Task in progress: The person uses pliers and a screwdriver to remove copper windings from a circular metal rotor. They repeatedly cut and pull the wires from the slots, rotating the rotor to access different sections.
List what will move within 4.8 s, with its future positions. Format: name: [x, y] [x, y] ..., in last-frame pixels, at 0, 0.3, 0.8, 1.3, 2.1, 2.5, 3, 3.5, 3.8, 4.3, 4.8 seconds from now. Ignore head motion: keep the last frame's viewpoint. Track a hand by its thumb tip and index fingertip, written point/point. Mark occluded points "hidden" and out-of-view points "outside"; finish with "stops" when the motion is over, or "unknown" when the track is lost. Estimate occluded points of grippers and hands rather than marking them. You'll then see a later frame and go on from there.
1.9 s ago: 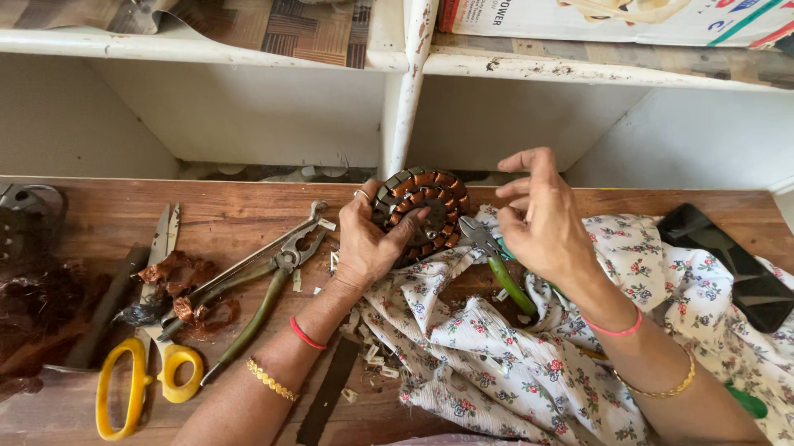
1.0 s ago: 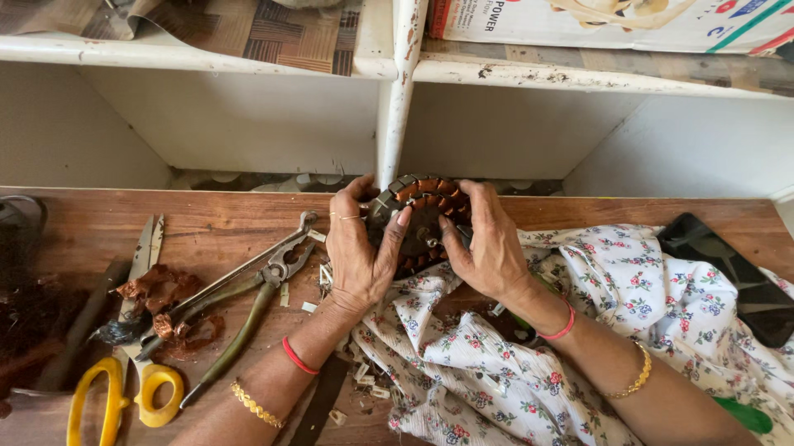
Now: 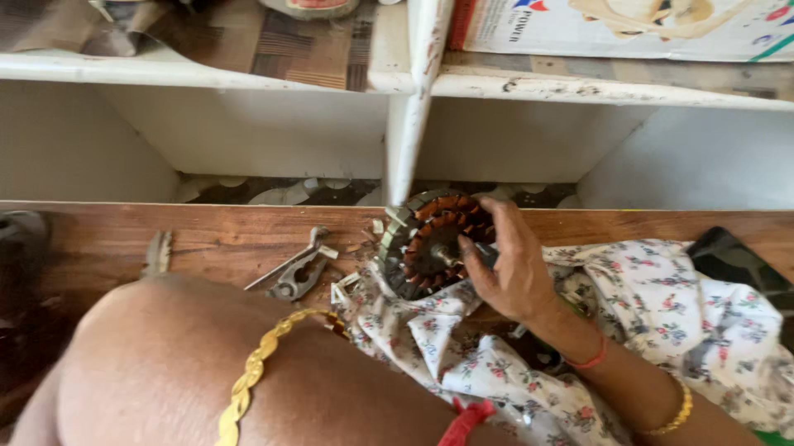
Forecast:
circular metal rotor with copper windings: [437, 244] [436, 240] [433, 248] [462, 240] [470, 272] [458, 271] [463, 278] [449, 289] [447, 292] [456, 294] [460, 269]
green-handled cutting pliers: [582, 391] [582, 391] [582, 391] [556, 329] [596, 345] stops
left hand: [575, 394]/[570, 350] [540, 336]/[552, 290] [461, 233]/[448, 195] [478, 222]/[448, 206] [431, 223]/[441, 239] [420, 257]/[433, 183] [428, 258]/[439, 202] [434, 272]/[447, 213] [448, 283]/[450, 221] [440, 266]/[429, 215] [393, 241]/[397, 199]
right hand: [466, 241]/[482, 204] [467, 235]/[482, 198] [458, 252]/[476, 197] [506, 298]/[492, 244] [458, 357]/[487, 226] [449, 322]/[482, 262] [448, 329]/[481, 268] [448, 367]/[468, 288] [439, 370]/[476, 294] [478, 378]/[478, 272] [519, 335]/[471, 269]

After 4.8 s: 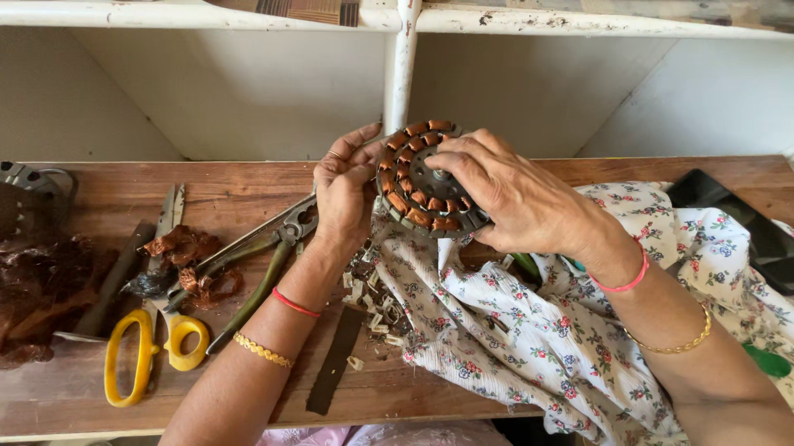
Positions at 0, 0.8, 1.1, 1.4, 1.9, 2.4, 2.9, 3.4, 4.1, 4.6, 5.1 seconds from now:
circular metal rotor with copper windings: [431, 178] [413, 168] [423, 166] stops
green-handled cutting pliers: [526, 264] [505, 232] [502, 222] [506, 228] [552, 174] [550, 194] [518, 207] [523, 207] [535, 200] [525, 210] [518, 249]
left hand: [374, 165]/[376, 128] [392, 176]/[410, 155] [412, 185]/[404, 166] [421, 189]/[414, 169] [416, 188]/[414, 172] [408, 181]/[407, 167] [412, 184]/[410, 168] stops
right hand: [483, 228]/[433, 160] [494, 253]/[520, 204] [492, 247]/[521, 224] [504, 246]/[523, 226] [560, 219]/[546, 185] [542, 260]/[548, 251] [512, 228]/[515, 227] [517, 221]/[521, 200] [525, 191]/[510, 200] [532, 270]/[531, 235] [558, 312]/[524, 292]

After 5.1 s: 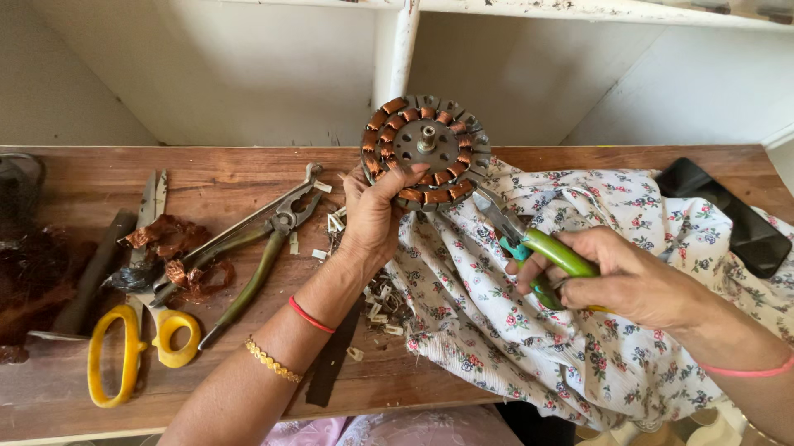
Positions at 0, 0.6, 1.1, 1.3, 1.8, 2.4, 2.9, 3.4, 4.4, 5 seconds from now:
circular metal rotor with copper windings: [424, 151] [426, 152] [433, 159] [436, 163] [406, 152] [411, 154] [416, 158] stops
green-handled cutting pliers: [524, 240] [524, 238] [537, 241] [533, 252] [493, 246] [492, 254] [500, 252] [501, 250] [494, 246] [489, 248]
left hand: [417, 168]/[414, 154] [424, 174]/[420, 153] [427, 186]/[424, 167] [426, 197]/[423, 175] [401, 182]/[402, 173] [400, 184]/[405, 179] [404, 184]/[404, 175] [406, 186]/[393, 173] [407, 185]/[406, 173] [406, 185]/[385, 176]
right hand: [566, 305]/[529, 285] [565, 299]/[533, 277] [585, 292]/[551, 275] [574, 293]/[546, 283] [516, 300]/[500, 285] [511, 298]/[501, 280] [517, 301]/[519, 284] [528, 300]/[514, 283] [510, 294]/[512, 285] [508, 293]/[513, 287]

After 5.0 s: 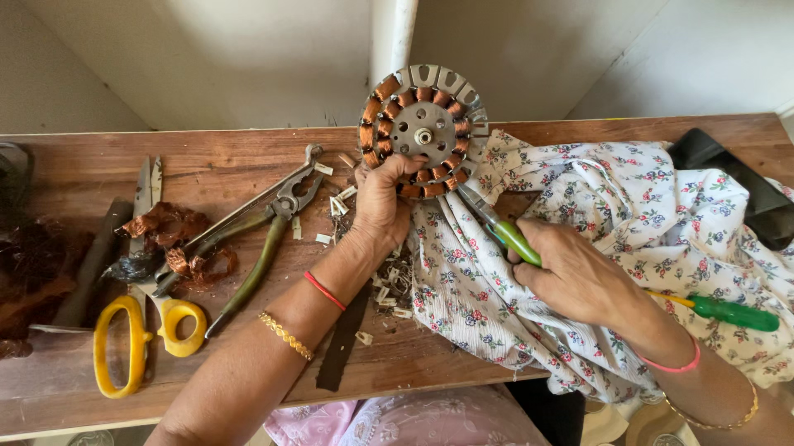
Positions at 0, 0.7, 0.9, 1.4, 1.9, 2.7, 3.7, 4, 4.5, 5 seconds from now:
green-handled cutting pliers: [499, 225] [498, 223] [498, 222] [498, 213] [501, 213] [511, 204] [513, 201] [511, 200] [511, 198] [511, 209]
left hand: [411, 163]/[389, 153] [415, 163]/[412, 153] [415, 164]/[413, 154] [413, 162]/[410, 149] [414, 162]/[412, 150] [415, 164]/[419, 154] [417, 162]/[433, 150] stops
right hand: [519, 271]/[524, 264] [517, 266]/[528, 252] [509, 260]/[528, 240] [494, 255]/[528, 241] [492, 259]/[522, 250] [515, 245]/[546, 232] [516, 232]/[531, 218] [499, 246]/[525, 223] [502, 231]/[513, 210] [525, 242]/[543, 215]

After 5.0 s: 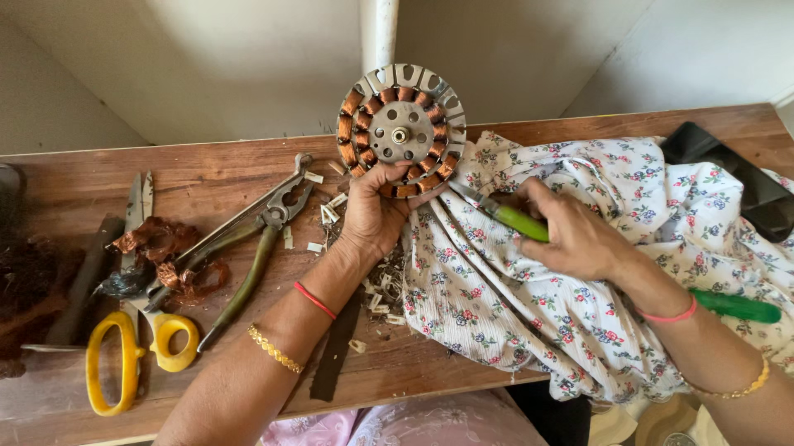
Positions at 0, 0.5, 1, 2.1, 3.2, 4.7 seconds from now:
right hand: [515, 244]/[531, 216] [522, 251]/[513, 239] [529, 253]/[519, 243] [525, 244]/[535, 242] [499, 242]/[532, 231] [526, 258]/[519, 244]

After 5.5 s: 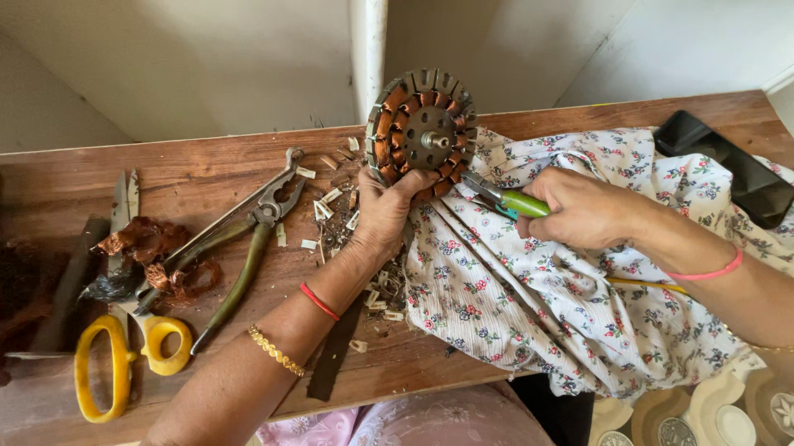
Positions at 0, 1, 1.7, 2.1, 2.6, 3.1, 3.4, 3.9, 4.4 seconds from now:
left hand: [429, 176]/[426, 160] [425, 175]/[424, 158] [419, 170]/[418, 157] [415, 169]/[412, 152] [411, 175]/[403, 147] [411, 171]/[409, 148] [411, 170]/[409, 148] [411, 171]/[398, 150] [418, 169]/[418, 156]
right hand: [526, 235]/[530, 235] [500, 229]/[530, 224] [494, 234]/[527, 232] [506, 244]/[539, 233] [515, 247]/[532, 210] [544, 255]/[538, 243] [538, 253]/[523, 241] [531, 248]/[522, 237] [508, 235]/[535, 223]

